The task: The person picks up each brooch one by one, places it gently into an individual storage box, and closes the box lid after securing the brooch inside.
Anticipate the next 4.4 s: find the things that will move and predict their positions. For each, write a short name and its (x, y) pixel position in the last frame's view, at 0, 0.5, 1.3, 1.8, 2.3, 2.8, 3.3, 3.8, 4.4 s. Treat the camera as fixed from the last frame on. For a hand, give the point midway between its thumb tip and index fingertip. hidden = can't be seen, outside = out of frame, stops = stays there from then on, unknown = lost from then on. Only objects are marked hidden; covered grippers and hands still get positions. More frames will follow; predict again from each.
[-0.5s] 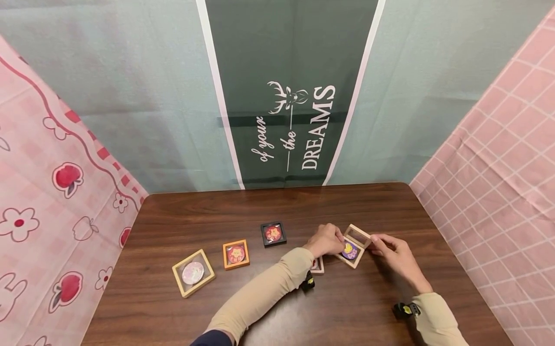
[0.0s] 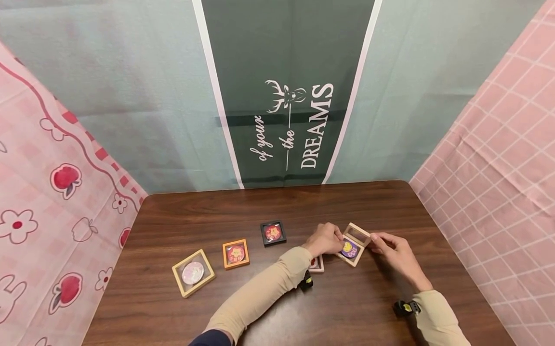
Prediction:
left hand: (348, 246) (347, 253) (347, 253) (345, 252) (345, 253) (347, 255) stops
right hand: (379, 239) (378, 238) (373, 247) (369, 253) (365, 260) (362, 266) stops

